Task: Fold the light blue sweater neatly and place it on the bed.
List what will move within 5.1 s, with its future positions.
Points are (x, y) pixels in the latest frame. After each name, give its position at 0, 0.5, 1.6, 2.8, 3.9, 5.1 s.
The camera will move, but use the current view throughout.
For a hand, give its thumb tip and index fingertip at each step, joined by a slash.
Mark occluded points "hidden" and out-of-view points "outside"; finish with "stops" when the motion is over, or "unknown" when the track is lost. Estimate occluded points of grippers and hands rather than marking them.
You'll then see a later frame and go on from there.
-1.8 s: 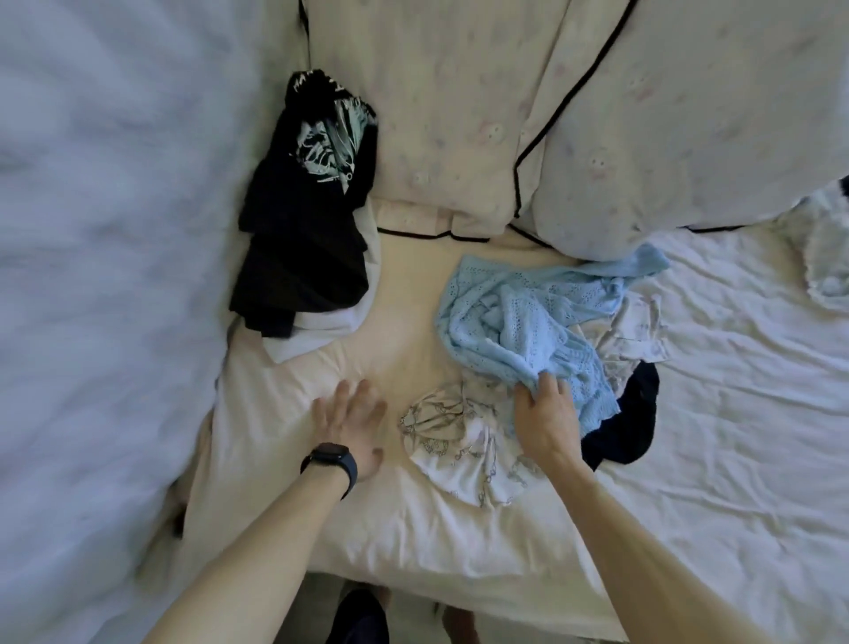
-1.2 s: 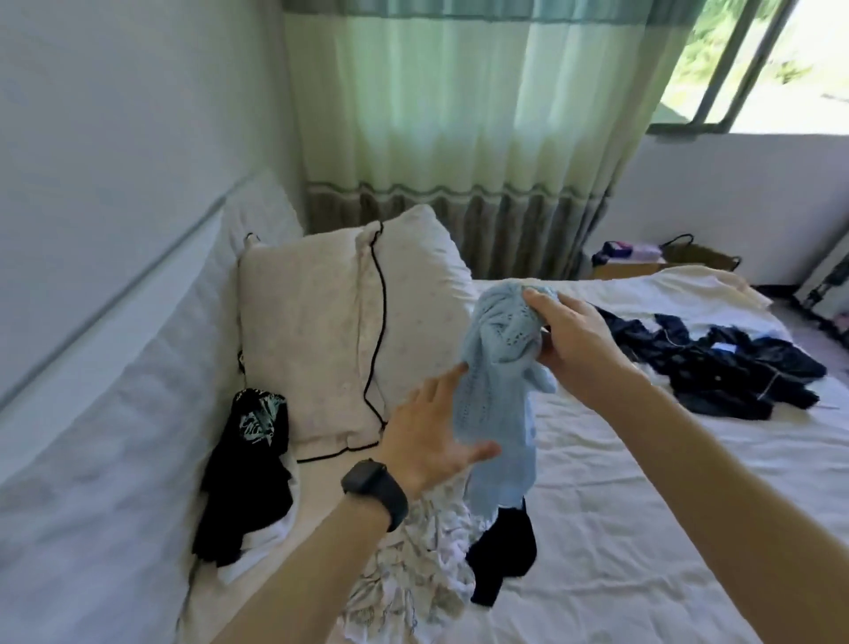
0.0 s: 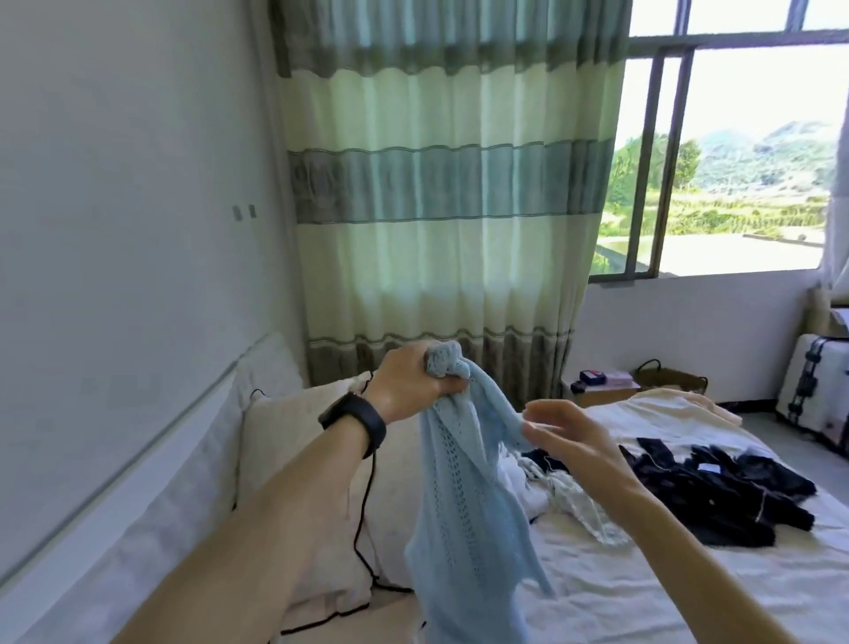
light blue knit sweater: (467, 511) (360, 455) (346, 527) (319, 561) (316, 510) (352, 572)
left hand: (466, 384)/(455, 372) (320, 375)/(329, 355) (299, 338)/(296, 336) (241, 393)/(231, 418) (250, 324)/(216, 354) (250, 469)/(259, 494)
right hand: (520, 428)/(523, 410) (427, 369)/(424, 370) (395, 459)/(399, 447) (409, 455)/(421, 442) (384, 500)/(387, 474) (484, 455)/(489, 469)

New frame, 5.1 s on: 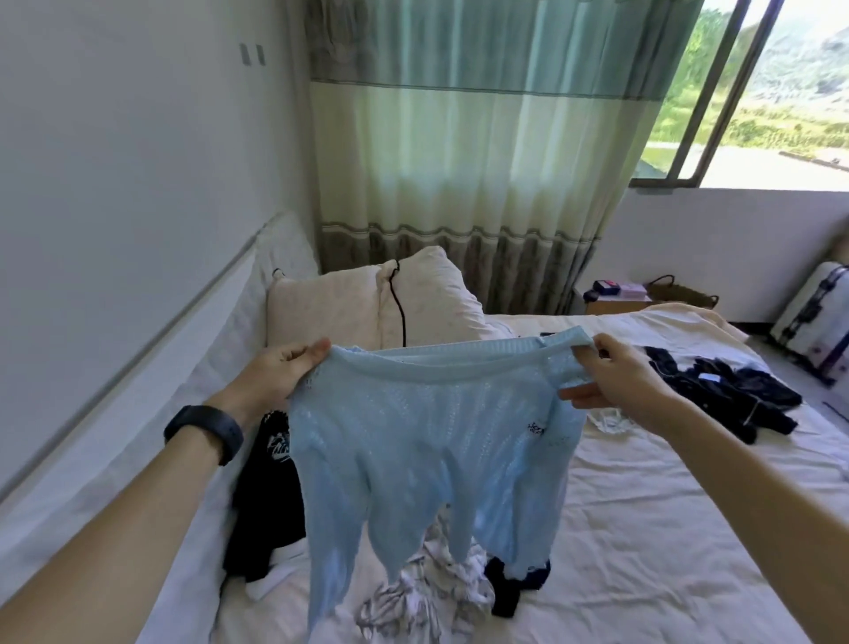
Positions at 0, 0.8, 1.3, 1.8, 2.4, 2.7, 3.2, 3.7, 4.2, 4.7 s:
light blue knit sweater: (438, 438) (566, 521) (623, 612) outside outside outside (505, 612) (460, 560) (458, 581) (464, 600)
left hand: (334, 337)/(338, 363) (412, 392)/(394, 408) (418, 493)/(418, 513) (460, 536)/(434, 536) outside outside (389, 478)/(370, 500) (379, 475)/(374, 481) (385, 491)/(377, 491) outside
right hand: (572, 344)/(572, 357) (753, 399)/(749, 418) (810, 481)/(797, 484) (763, 507)/(799, 537) (837, 587)/(833, 580) (832, 582)/(835, 571) (601, 489)/(598, 486) (514, 453)/(515, 457) (505, 477)/(509, 469) outside

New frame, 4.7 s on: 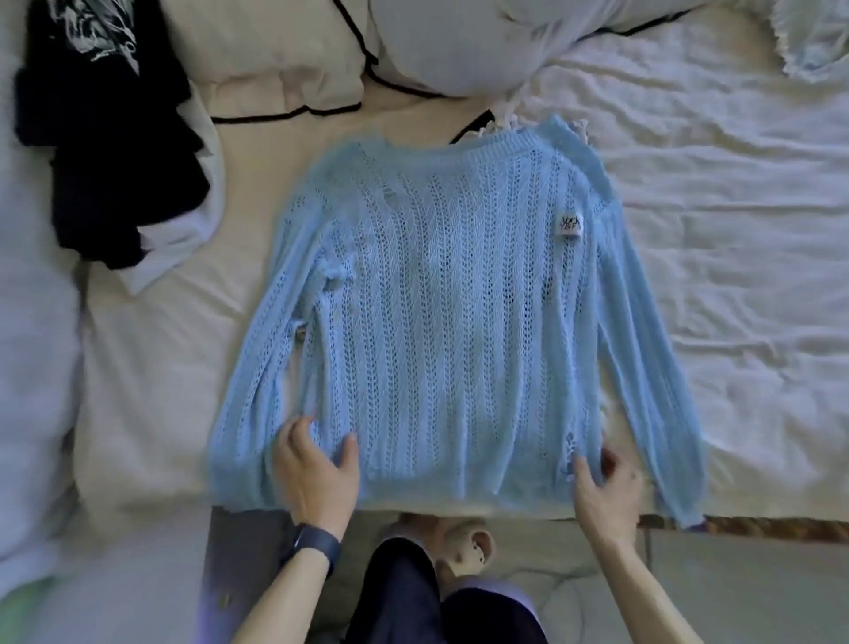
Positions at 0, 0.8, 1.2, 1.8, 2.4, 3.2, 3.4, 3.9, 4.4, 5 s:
light blue knit sweater: (454, 325) (471, 343) (465, 333) (473, 349) (468, 343) (446, 353) (476, 341) (538, 310) (704, 293) (679, 284)
left hand: (351, 435)/(314, 419) (290, 498)/(278, 505) (319, 482)/(323, 505) (305, 515)/(304, 519) (312, 486)/(303, 490) (598, 367)/(618, 315) (583, 343)/(590, 283) (602, 285)/(589, 264) (667, 199)/(667, 197) (693, 192)/(702, 181)
right hand: (572, 452)/(588, 459) (649, 518)/(639, 524) (582, 493)/(563, 506) (651, 541)/(638, 553) (597, 481)/(607, 491) (704, 482)/(706, 474) outside outside outside outside

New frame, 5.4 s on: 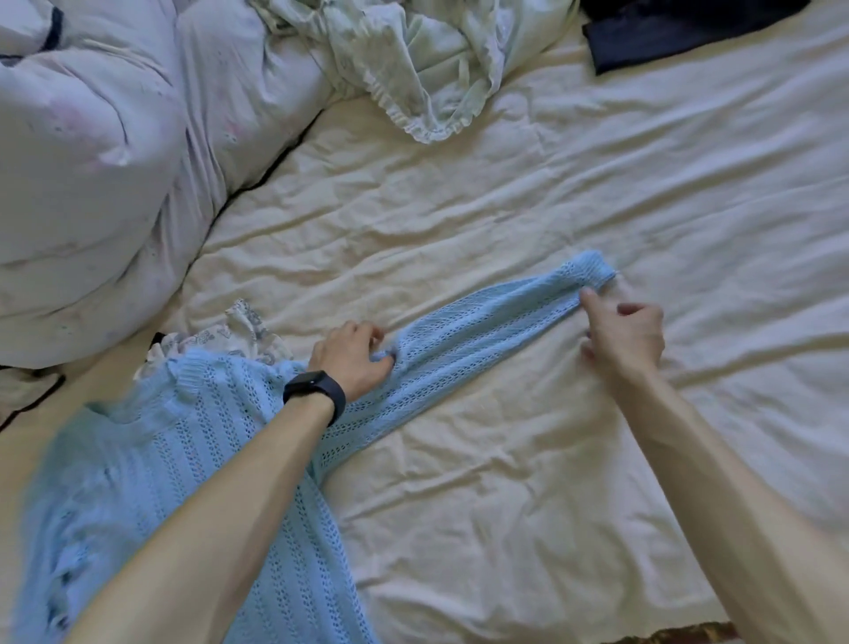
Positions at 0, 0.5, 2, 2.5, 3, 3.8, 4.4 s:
light blue knit sweater: (219, 531) (223, 487) (219, 508) outside outside (137, 614) (163, 565)
left hand: (392, 349)/(380, 338) (420, 303)/(422, 300) (490, 358)/(471, 323) (401, 328)/(426, 342) outside (176, 469)/(171, 441) (245, 378)/(245, 365)
right hand: (581, 283)/(604, 310) (607, 306)/(606, 291) (585, 267)/(611, 277) (508, 294)/(497, 271) outside/(259, 600) (269, 477)/(245, 511) (278, 489)/(282, 498)

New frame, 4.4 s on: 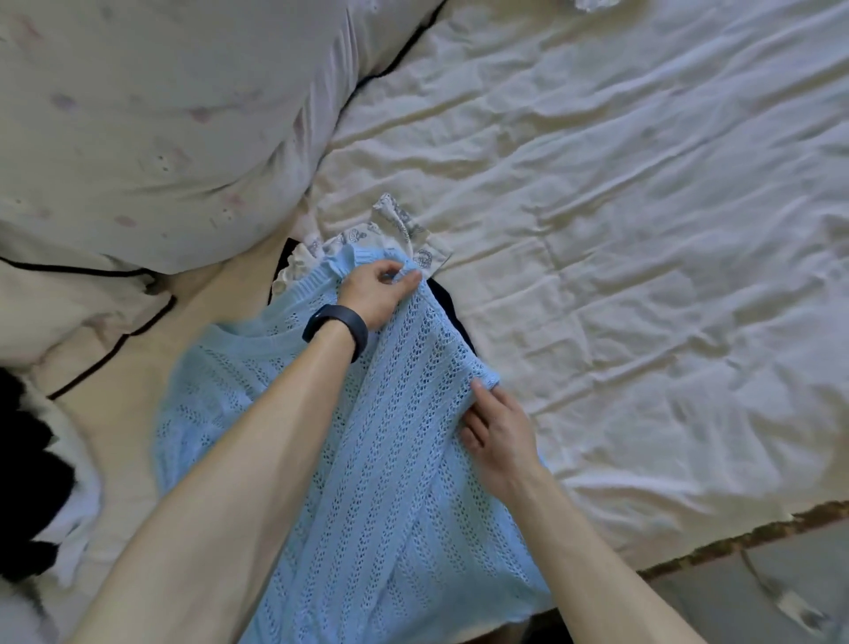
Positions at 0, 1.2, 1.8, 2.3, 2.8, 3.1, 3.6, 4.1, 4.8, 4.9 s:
light blue knit sweater: (365, 465) (341, 471) (220, 599) (205, 614) (188, 615) (163, 609) outside (347, 530) (368, 485) (346, 490)
left hand: (422, 269)/(403, 264) (354, 611)/(318, 572) outside outside outside outside outside (327, 617)/(318, 577) (257, 536)/(227, 502) (240, 524)/(232, 498)
right hand: (466, 385)/(475, 392) (326, 534)/(321, 468) outside/(247, 585) (206, 606)/(227, 556) (102, 591)/(102, 571) (92, 598)/(76, 569) (39, 638)/(103, 586) (469, 619)/(457, 609) (455, 535)/(456, 475) (318, 500)/(329, 452)

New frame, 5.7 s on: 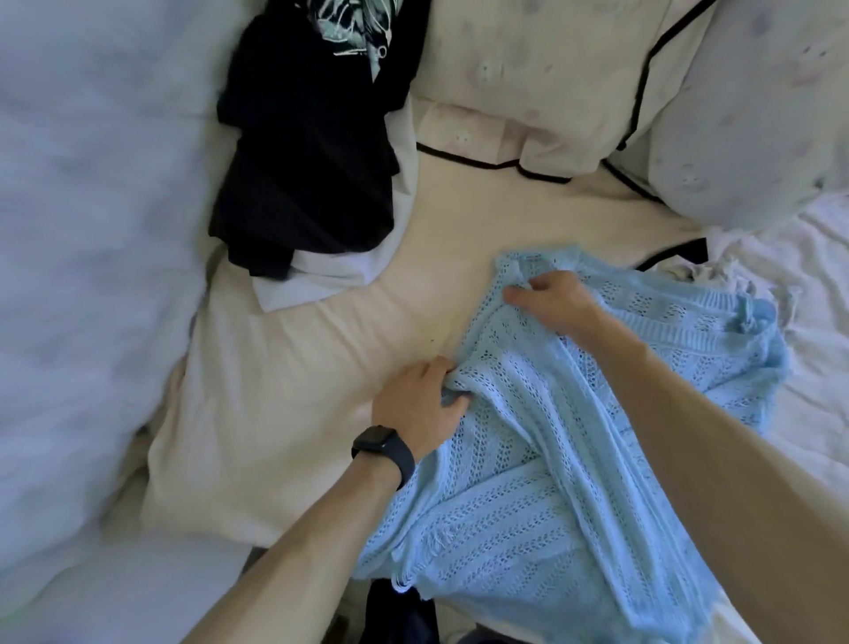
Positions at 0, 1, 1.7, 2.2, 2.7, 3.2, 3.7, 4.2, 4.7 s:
light blue knit sweater: (577, 438) (574, 449) (592, 451) (592, 451) (594, 476) (629, 597) outside (598, 467) (590, 455)
left hand: (464, 385)/(453, 363) (553, 269)/(539, 245) (601, 414)/(615, 354) (480, 528)/(465, 460) (393, 583)/(381, 570) outside outside (443, 347)/(447, 356) (508, 341)/(493, 327)
right hand: (502, 290)/(520, 308) (757, 344)/(778, 335) (697, 451)/(753, 433) (650, 610)/(703, 595) outside outside outside (791, 500)/(795, 495) (736, 444)/(748, 432)

